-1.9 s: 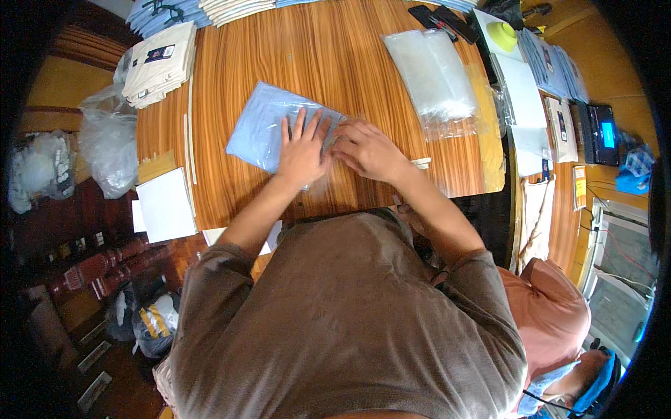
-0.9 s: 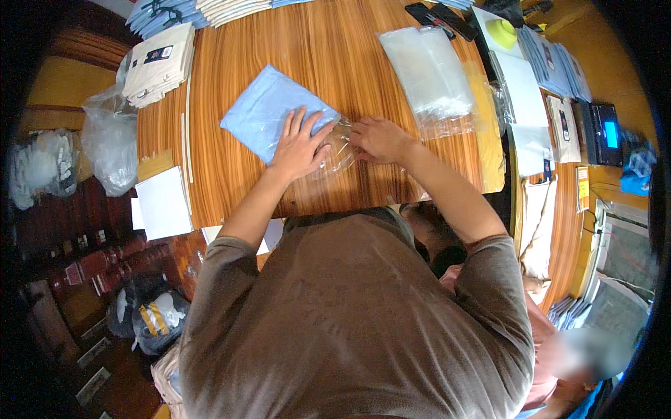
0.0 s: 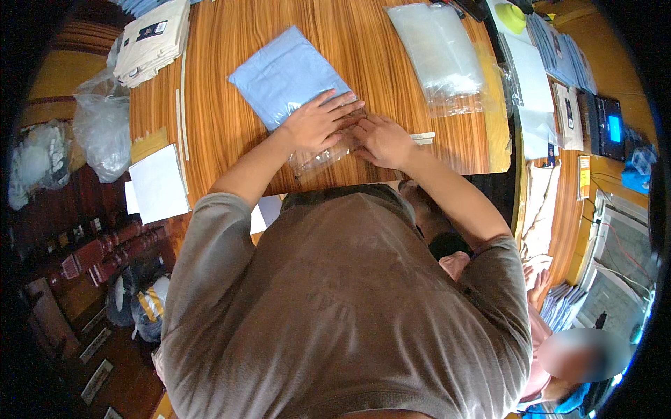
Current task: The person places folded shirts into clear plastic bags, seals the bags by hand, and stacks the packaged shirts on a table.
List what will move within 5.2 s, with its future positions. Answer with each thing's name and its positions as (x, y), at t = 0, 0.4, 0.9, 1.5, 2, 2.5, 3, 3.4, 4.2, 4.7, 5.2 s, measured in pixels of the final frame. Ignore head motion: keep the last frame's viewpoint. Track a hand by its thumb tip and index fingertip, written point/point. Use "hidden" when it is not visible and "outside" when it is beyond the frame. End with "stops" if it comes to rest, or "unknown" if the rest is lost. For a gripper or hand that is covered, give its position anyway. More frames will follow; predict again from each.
light blue folded shirt in clear bag: (290, 82) (290, 82) (291, 80) (288, 82) (288, 82) (288, 83) (287, 86) (291, 92) (286, 94) stops
left hand: (340, 138)/(359, 116) (341, 141)/(364, 118) (339, 141)/(365, 119) (346, 136)/(368, 118) (349, 138)/(370, 119) (350, 137)/(371, 120) (345, 137)/(362, 111) (305, 194)/(302, 160) (255, 117)/(269, 127) (252, 125)/(251, 129) (291, 112)/(272, 89)
right hand: (364, 143)/(356, 133) (361, 159)/(353, 146) (342, 156)/(339, 149) (335, 175)/(334, 168) (331, 191)/(329, 178) (321, 177)/(325, 166) (351, 162)/(343, 147) (374, 152)/(369, 143) (330, 88)/(334, 94) (327, 83)/(336, 89) (317, 75)/(328, 72)

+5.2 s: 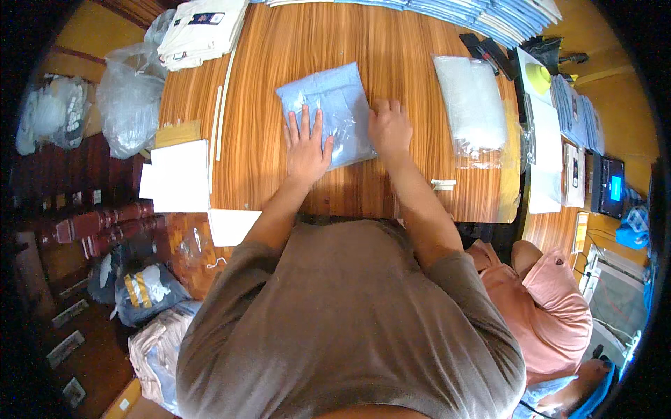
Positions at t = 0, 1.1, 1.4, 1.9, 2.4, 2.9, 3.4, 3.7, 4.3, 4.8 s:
light blue folded shirt in clear bag: (327, 116) (325, 140) (326, 140) (327, 151) (305, 146) (306, 144) (313, 142) (329, 158) (398, 75) outside
left hand: (331, 136)/(318, 109) (323, 138)/(319, 115) (326, 133)/(322, 110) (309, 158)/(274, 124) (263, 139)/(274, 138) (312, 140)/(321, 120) (302, 137)/(308, 112) (291, 175)/(288, 167) (394, 64)/(430, 32) (348, 140)/(332, 115)
right hand: (363, 107)/(373, 105) (318, 133)/(328, 107) (319, 130)/(329, 103) (362, 146)/(368, 151) (354, 196)/(345, 177) (314, 143)/(333, 123) (312, 148)/(323, 119) (348, 167)/(354, 135) (403, 106)/(401, 92) (525, 13)/(524, 10)

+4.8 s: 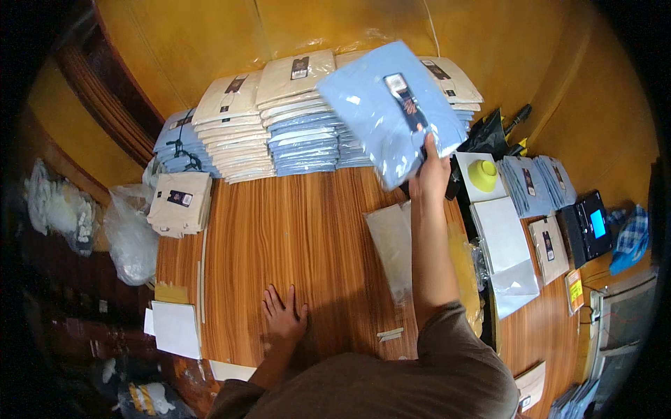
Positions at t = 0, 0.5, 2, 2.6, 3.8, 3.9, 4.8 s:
light blue folded shirt in clear bag: (392, 110) (380, 68) (381, 64) (381, 64) hidden hidden hidden
cream folded shirt with navy tag: (179, 200) (179, 200) (205, 222) (274, 325) (317, 323) stops
left hand: (305, 307)/(288, 287) (308, 306)/(292, 286) (199, 233)/(202, 212) (259, 328)/(263, 320) (290, 357)/(292, 352) (290, 356)/(292, 352) (289, 362)/(294, 363)
right hand: (430, 134)/(433, 127) (393, 73)/(393, 82) (231, 227)/(241, 217) (302, 328)/(293, 309) (366, 342)/(369, 337) (366, 343)/(368, 339) (367, 349)/(367, 348)

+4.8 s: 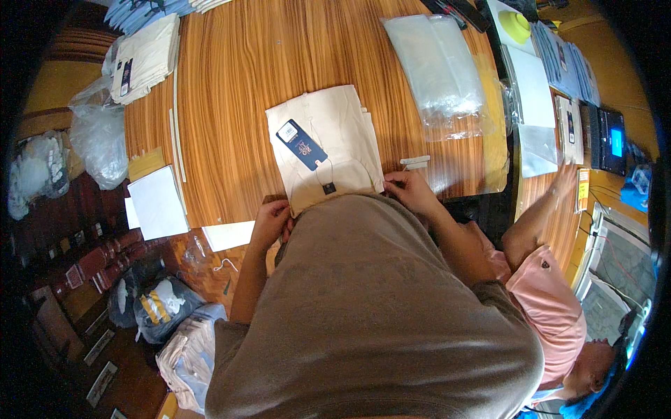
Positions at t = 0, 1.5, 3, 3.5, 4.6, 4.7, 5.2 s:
clear plastic bag: (435, 75) (435, 75) (467, 218) (359, 129) (430, 97) (430, 86) (326, 65)
left hand: (289, 207)/(295, 209) (286, 180)/(277, 186) (440, 217)/(445, 213) (327, 106)/(316, 116) (386, 125)/(385, 78) (381, 106)/(383, 86) (289, 56)/(288, 62)
right hand: (383, 184)/(381, 183) (436, 161)/(433, 161) (549, 177)/(533, 162) (434, 90)/(427, 89) outside/(461, 7) outside (374, 88)/(381, 59)

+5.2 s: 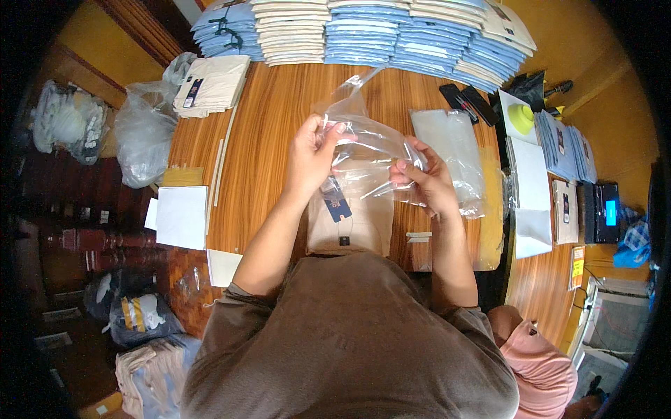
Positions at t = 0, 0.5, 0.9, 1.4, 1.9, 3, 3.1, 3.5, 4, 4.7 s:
clear plastic bag: (365, 141) (352, 147) (346, 120) (350, 121) (347, 124) (345, 126) (344, 126) (339, 122) (349, 111) (353, 119)
left hand: (341, 127)/(338, 132) (325, 153)/(319, 136) (323, 147)/(319, 139) (325, 159)/(319, 154) (316, 161)/(314, 157) (313, 168)/(311, 168) (314, 172)/(311, 170) (313, 141)/(311, 138) (320, 139)/(328, 139) (320, 152)/(319, 153)
right hand: (397, 166)/(405, 144) (388, 158)/(392, 153) (379, 156)/(387, 153) (386, 161)/(392, 159) (383, 167)/(385, 166) (389, 166)/(387, 169) (389, 166)/(388, 170) (378, 142)/(379, 145) (377, 119)/(369, 123) (381, 164)/(392, 160)

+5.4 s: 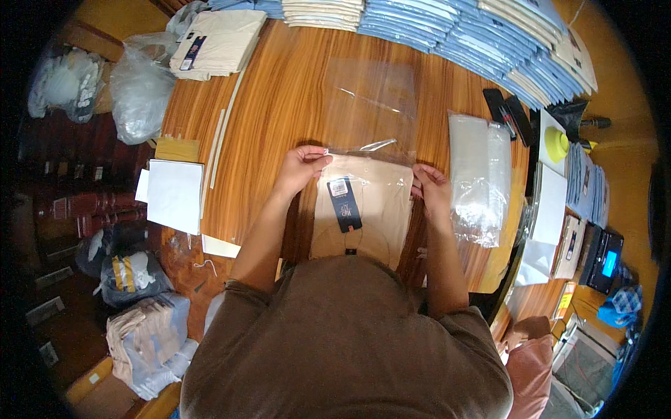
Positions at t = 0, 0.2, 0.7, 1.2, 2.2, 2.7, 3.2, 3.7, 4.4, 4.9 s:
cream folded shirt with navy tag: (361, 211) (361, 211) (361, 211) (361, 211) (355, 196) (340, 161) (340, 164) (346, 202) (348, 189) (308, 172)
clear plastic bag: (370, 112) (372, 121) (371, 135) (372, 137) (357, 187) (346, 167) (346, 171) (352, 209) (359, 172) (317, 185)
left hand: (329, 158)/(326, 153) (331, 164)/(326, 157) (318, 178)/(311, 168) (319, 188)/(313, 161) (361, 247)/(359, 235) (384, 232)/(391, 224) (341, 248)/(343, 187) (336, 251)/(345, 243) (307, 161)/(294, 140) (360, 201)/(363, 170)
right hand: (416, 168)/(416, 167) (416, 173)/(416, 173) (408, 200)/(420, 195) (397, 205)/(405, 196) (395, 247)/(394, 247) (359, 185)/(366, 196) (364, 195)/(356, 200) (382, 265)/(380, 259) (382, 183)/(378, 177) (365, 215)/(368, 203)

